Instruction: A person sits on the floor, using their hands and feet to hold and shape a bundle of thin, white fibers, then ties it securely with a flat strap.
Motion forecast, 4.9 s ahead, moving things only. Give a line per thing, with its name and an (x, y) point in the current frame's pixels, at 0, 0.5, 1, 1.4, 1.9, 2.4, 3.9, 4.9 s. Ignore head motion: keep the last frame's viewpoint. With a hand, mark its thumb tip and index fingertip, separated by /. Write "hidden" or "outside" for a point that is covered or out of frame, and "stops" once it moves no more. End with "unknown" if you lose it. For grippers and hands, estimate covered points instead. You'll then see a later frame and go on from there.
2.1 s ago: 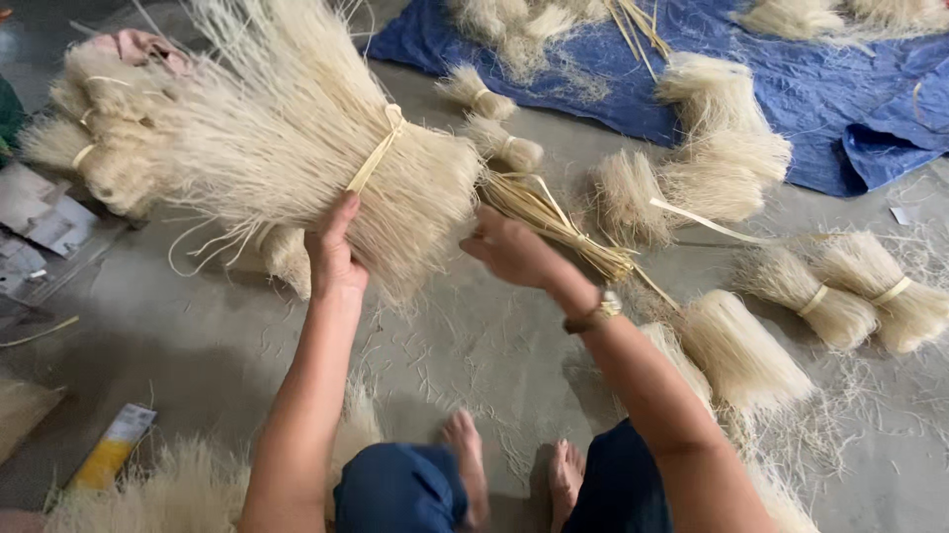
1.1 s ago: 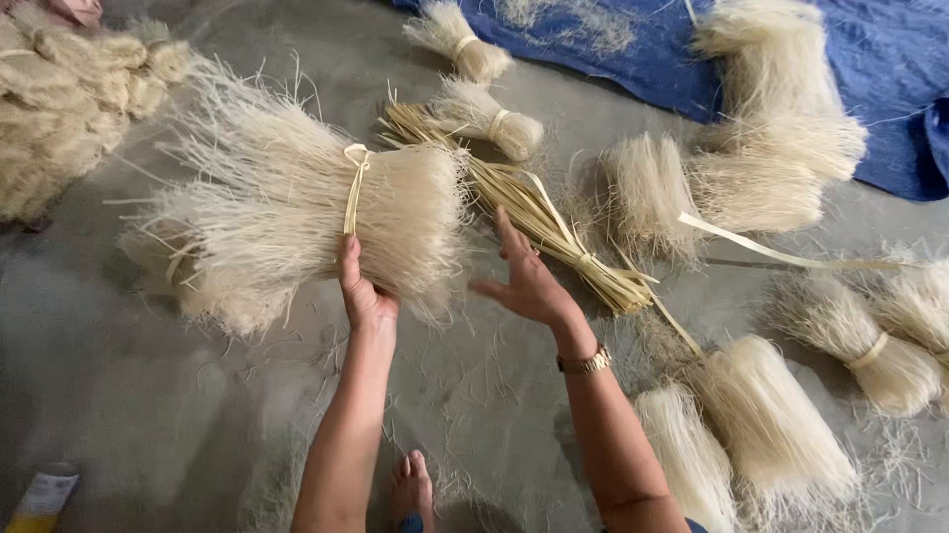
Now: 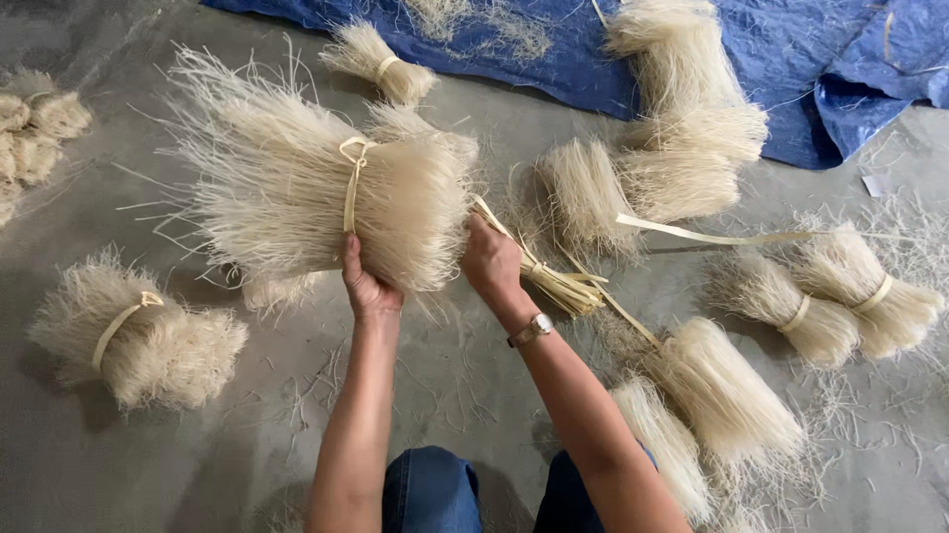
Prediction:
large bundle of white fibers: (329, 192) (332, 207) (389, 289) (395, 312) (411, 330) (414, 328) (407, 322) (385, 305)
flat pale yellow strap: (353, 182) (378, 225) (408, 313) (414, 347) (406, 363) (412, 362) (410, 363) (402, 325)
left hand: (352, 235)/(356, 223) (347, 268)/(357, 248) (378, 326)/(372, 288) (381, 356)/(380, 318) (386, 371)/(393, 317) (398, 364)/(405, 311) (378, 367)/(375, 344) (379, 337)/(372, 303)
right hand: (471, 240)/(462, 236) (471, 274)/(467, 270) (512, 256)/(520, 229) (470, 267)/(469, 264) (425, 250)/(367, 247) (468, 224)/(427, 204) (461, 252)/(466, 255) (456, 244)/(457, 234)

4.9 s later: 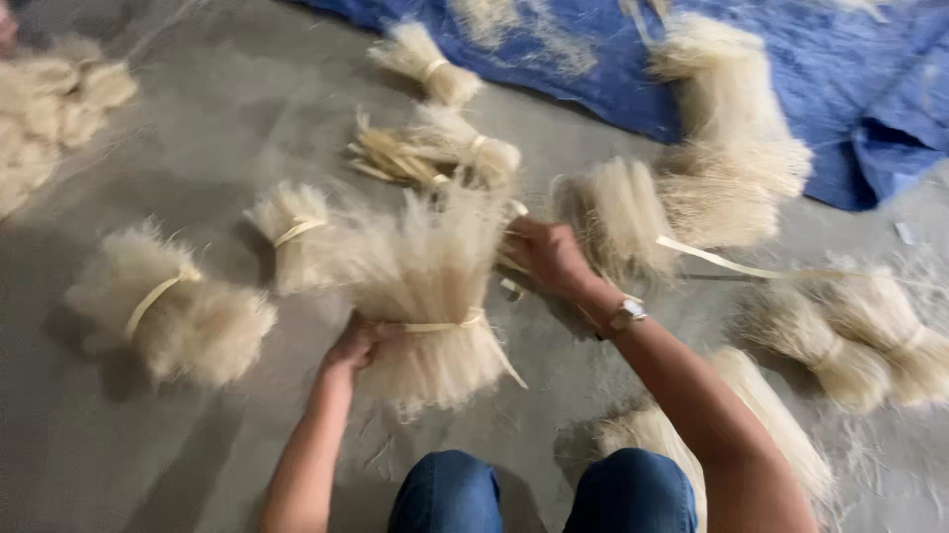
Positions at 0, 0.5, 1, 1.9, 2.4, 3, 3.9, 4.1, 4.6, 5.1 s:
large bundle of white fibers: (427, 303) (440, 281) (162, 338) (82, 418) (58, 428) (58, 428) (141, 377) (158, 363) (258, 386) (386, 364)
thick banded bundle of white fibers: (171, 308) (171, 308) (171, 308) (171, 308) (157, 320) (237, 294) (220, 282) (169, 308) stops
flat pale yellow strap: (437, 326) (456, 303) (215, 365) (122, 412) (94, 426) (94, 426) (172, 377) (190, 358) (303, 417) (406, 361)
left hand: (417, 335)/(410, 300) (431, 317)/(423, 296) (207, 392)/(194, 384) (84, 446)/(60, 477) (152, 350)/(139, 359) (205, 342)/(182, 319) (147, 390)/(141, 431) (158, 376)/(163, 398) (286, 442)/(257, 391) (397, 390)/(400, 394)
right hand: (510, 250)/(510, 240) (508, 332)/(491, 295) (264, 367)/(257, 310) (225, 280)/(254, 257) (164, 326)/(169, 295) (273, 339)/(249, 280) (229, 285)/(222, 235) (219, 365)/(200, 323) (283, 450)/(295, 370) (402, 368)/(407, 337)

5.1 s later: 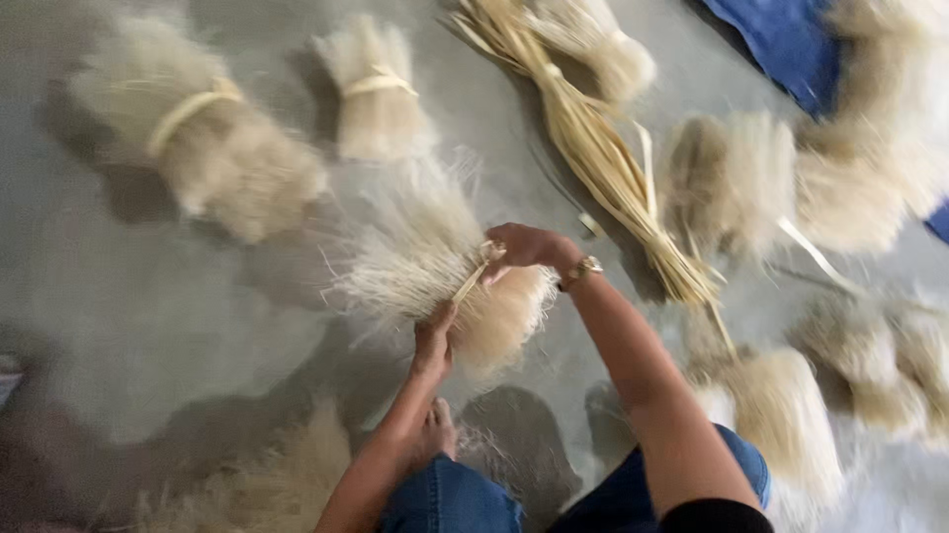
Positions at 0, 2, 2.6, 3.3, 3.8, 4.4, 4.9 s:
large bundle of white fibers: (452, 274) (490, 326) (473, 338) (479, 342) (486, 350) (499, 365) (509, 374)
flat pale yellow strap: (473, 277) (502, 328) (493, 338) (496, 356) (510, 337) (525, 344) (540, 357)
left hand: (458, 304)/(451, 307) (496, 314)/(484, 270) (492, 384)/(485, 300) (499, 365)/(491, 297) (519, 377)/(503, 326) (533, 366)/(525, 319) (529, 369)/(534, 359)

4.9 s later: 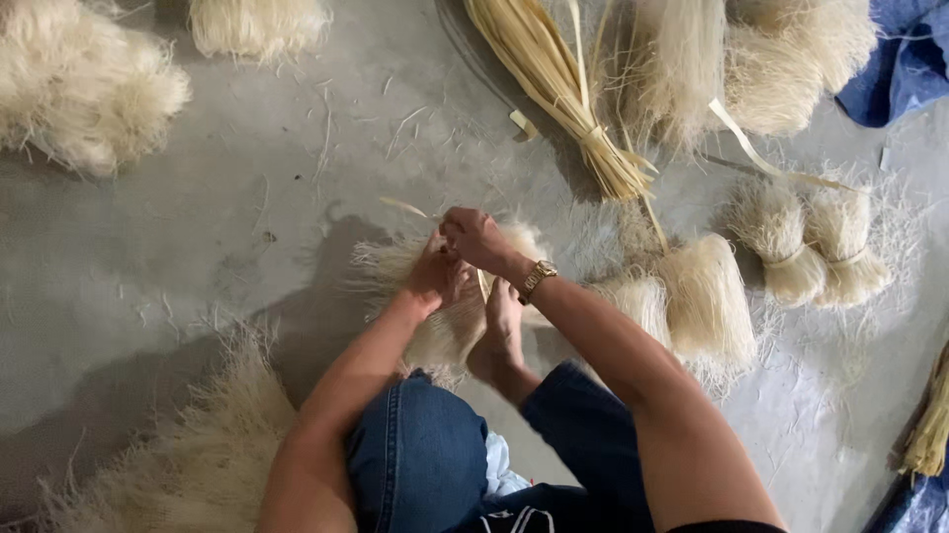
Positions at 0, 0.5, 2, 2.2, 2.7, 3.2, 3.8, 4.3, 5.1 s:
large bundle of white fibers: (449, 293) (464, 286) (478, 284) (475, 264) (474, 254) (478, 252) (482, 252) stops
flat pale yellow strap: (477, 271) (492, 245) (496, 245) (498, 227) (499, 217) (500, 218) (500, 221) (502, 198) (501, 207)
left hand: (470, 284)/(474, 274) (476, 280)/(482, 276) (489, 249)/(481, 260) (495, 227)/(486, 237) stops
right hand: (450, 231)/(444, 239) (482, 217)/(475, 227) (486, 240)/(489, 245) (498, 216)/(493, 214) (496, 213)/(501, 223) (490, 216)/(501, 220) (499, 248)/(502, 249) (554, 168)/(543, 170) (484, 221)/(481, 217)

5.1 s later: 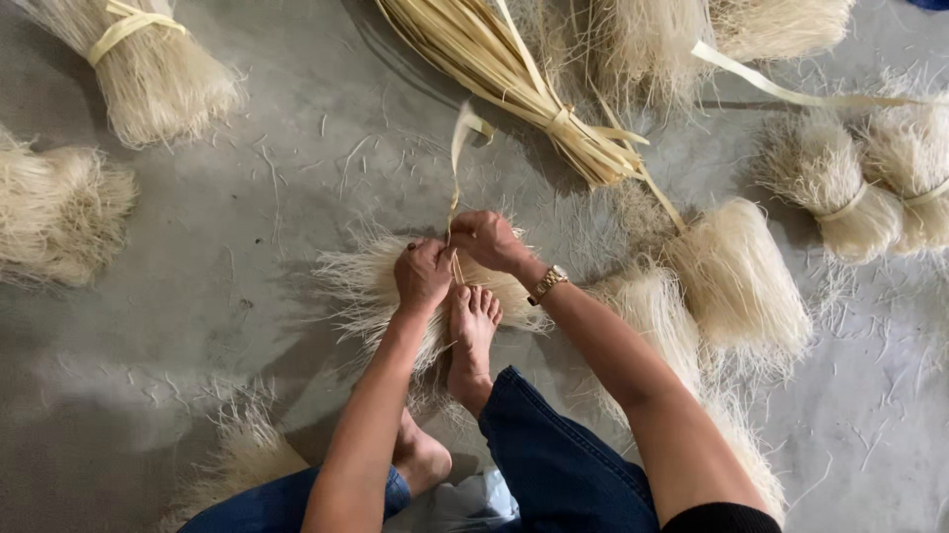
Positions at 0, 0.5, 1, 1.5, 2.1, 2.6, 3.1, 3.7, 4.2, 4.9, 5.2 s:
flat pale yellow strap: (451, 230) (438, 253) (459, 253) (450, 256) (497, 215) (493, 224) (466, 210) (459, 209) (452, 210) (455, 254) (454, 249)
left hand: (455, 251)/(448, 258) (463, 275)/(463, 278) (479, 288)/(472, 277) (462, 291)/(477, 283) (465, 266)/(465, 269) (471, 264)/(472, 258) (460, 262)/(455, 254) (463, 258)/(456, 249) (458, 257)/(451, 258) (448, 253)/(444, 258) (444, 262)/(442, 269)
right hand: (445, 244)/(442, 240) (430, 240)/(430, 241) (421, 235)/(434, 241) (412, 249)/(420, 250) (435, 211)/(437, 216) (457, 302)/(450, 304) (430, 285)/(431, 287) (434, 285)/(435, 287) (430, 289)/(415, 286) (460, 303)/(454, 305) (483, 250)/(479, 259)

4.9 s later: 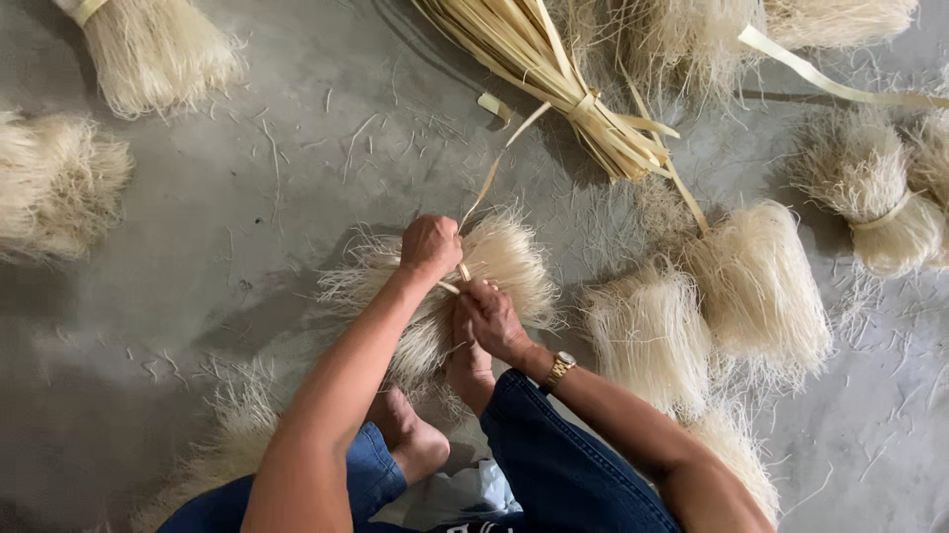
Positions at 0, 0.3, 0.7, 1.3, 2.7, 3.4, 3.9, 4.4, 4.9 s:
flat pale yellow strap: (463, 252) (462, 248) (469, 267) (475, 231) (466, 241) (473, 244) (464, 247) (458, 255) (455, 263)
left hand: (456, 248)/(452, 253) (451, 263)/(448, 269) (462, 302)/(459, 301) (466, 233)/(469, 247) (464, 280)/(462, 289) (473, 269)/(465, 269) (466, 271)/(457, 266) (465, 268)/(455, 250) (463, 265)/(471, 261)
right hand: (465, 304)/(459, 305) (493, 251)/(488, 260) (425, 225)/(429, 227) (469, 267)/(460, 265) (459, 239)/(469, 248) (481, 249)/(473, 252) (450, 237)/(477, 262) (467, 279)/(476, 272) (464, 279)/(470, 282)

